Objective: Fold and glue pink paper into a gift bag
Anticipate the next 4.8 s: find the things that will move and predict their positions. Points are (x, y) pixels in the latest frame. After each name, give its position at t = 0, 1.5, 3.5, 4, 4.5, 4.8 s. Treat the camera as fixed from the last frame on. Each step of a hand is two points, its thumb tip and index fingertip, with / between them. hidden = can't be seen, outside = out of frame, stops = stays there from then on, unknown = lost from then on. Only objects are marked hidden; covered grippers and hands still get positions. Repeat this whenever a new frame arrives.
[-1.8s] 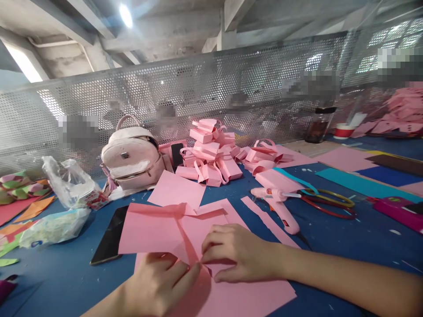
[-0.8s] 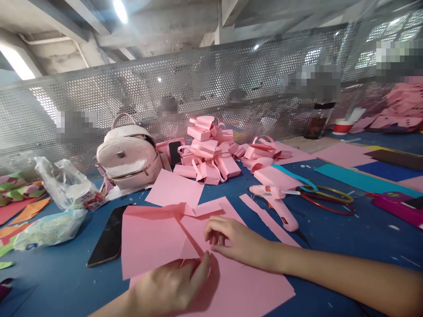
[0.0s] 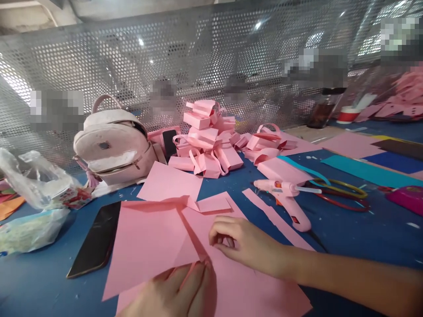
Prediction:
creased pink paper sheet: (173, 242) (168, 245) (163, 292) (191, 251) stops
left hand: (192, 285)/(209, 270) (150, 229)/(144, 219) unknown
right hand: (218, 243)/(217, 248) (176, 202)/(176, 196) (178, 236)/(192, 230) (204, 214)/(208, 218) unknown

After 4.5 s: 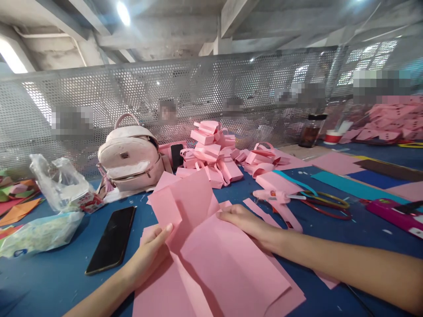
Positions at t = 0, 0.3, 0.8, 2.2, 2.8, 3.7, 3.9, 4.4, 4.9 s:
creased pink paper sheet: (205, 247) (203, 246) (199, 252) (202, 255) (201, 254) (204, 258) stops
left hand: (174, 223)/(181, 226) (173, 219)/(178, 224) (178, 225)/(189, 221) (182, 233)/(192, 234) (177, 228)/(182, 236) (183, 236)/(191, 238) (181, 235)/(188, 236) (181, 239)/(168, 208) (192, 254)/(214, 247)

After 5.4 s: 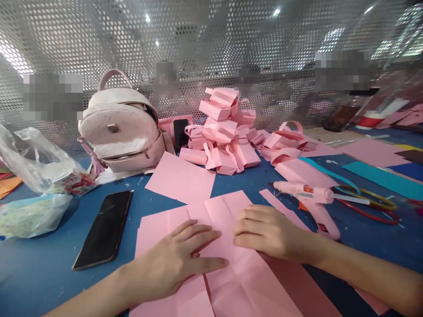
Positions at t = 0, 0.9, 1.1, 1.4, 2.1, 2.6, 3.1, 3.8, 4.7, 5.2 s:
creased pink paper sheet: (221, 269) (220, 269) (223, 274) (222, 280) (216, 284) (210, 282) (207, 281) (203, 281) (212, 288) (205, 289)
left hand: (200, 265)/(231, 262) (203, 266)/(224, 256) (204, 268)/(227, 261) (206, 271)/(231, 267) (207, 270)/(224, 262) (198, 256)/(218, 240) (183, 246)/(210, 220) (199, 264)/(215, 262) (200, 263)/(215, 261) (194, 251)/(195, 261)
right hand: (241, 234)/(236, 244) (236, 243)/(236, 244) (242, 254)/(236, 249) (241, 256)/(232, 248) (240, 274)/(217, 238) (229, 260)/(230, 258) (222, 253)/(238, 267) (242, 290)/(228, 280) outside (227, 291)/(215, 302)

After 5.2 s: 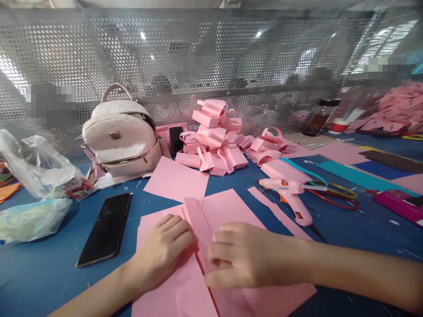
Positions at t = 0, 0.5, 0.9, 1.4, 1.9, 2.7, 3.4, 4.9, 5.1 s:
creased pink paper sheet: (200, 266) (204, 264) (205, 266) (208, 265) (209, 266) (209, 268) (201, 265) (208, 264) (204, 257)
left hand: (190, 237)/(191, 246) (195, 243)/(196, 243) (195, 243)/(196, 245) (195, 247)/(206, 245) (197, 250)/(208, 246) (196, 251)/(208, 246) (194, 246)/(202, 242) (196, 228)/(202, 228) (190, 225)/(195, 227)
right hand: (218, 263)/(209, 274) (230, 241)/(220, 251) (221, 241)/(213, 238) (235, 239)/(220, 239) (233, 245)/(204, 232) (230, 237)/(227, 246) (228, 251)/(209, 241) (216, 230)/(210, 241) (216, 230)/(208, 239)

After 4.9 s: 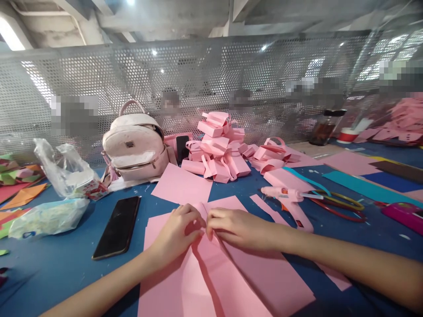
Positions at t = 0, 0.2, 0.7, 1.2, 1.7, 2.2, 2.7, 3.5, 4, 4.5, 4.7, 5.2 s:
creased pink paper sheet: (208, 262) (205, 256) (205, 247) (201, 243) (201, 239) (201, 237) (201, 237) (201, 241) stops
left hand: (198, 230)/(204, 230) (193, 226)/(197, 228) (188, 242)/(209, 235) (185, 237)/(203, 228) (186, 232)/(198, 230) (187, 234)/(196, 231) (186, 234)/(197, 231) (187, 237)/(196, 233) (187, 236)/(197, 233) (191, 241)/(198, 238) stops
right hand: (216, 232)/(210, 242) (216, 232)/(209, 240) (215, 228)/(208, 237) (213, 232)/(204, 241) (210, 234)/(198, 238) (210, 229)/(199, 234) (211, 229)/(200, 235) (215, 226)/(200, 237) (215, 228)/(200, 238) (212, 226)/(205, 240) (213, 228)/(207, 240) (210, 222)/(206, 233)

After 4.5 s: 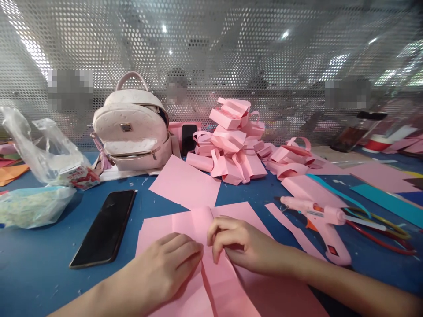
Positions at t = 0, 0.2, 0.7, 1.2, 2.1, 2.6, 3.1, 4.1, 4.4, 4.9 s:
creased pink paper sheet: (211, 269) (212, 270) (212, 269) (212, 271) (217, 286) (220, 298) (231, 288) (229, 290) (221, 285) (218, 261)
left hand: (197, 266)/(205, 260) (196, 269)/(209, 257) (196, 267)/(209, 258) (197, 270)/(211, 260) (205, 288)/(230, 273) (196, 298)/(230, 283) (200, 294)/(230, 280) (196, 275)/(229, 274) (200, 239)/(205, 209) (183, 252)/(206, 226)
right hand: (224, 246)/(215, 266) (225, 247)/(217, 266) (221, 239)/(216, 256) (220, 238)/(215, 253) (215, 241)/(216, 247) (228, 267)/(222, 263) unknown

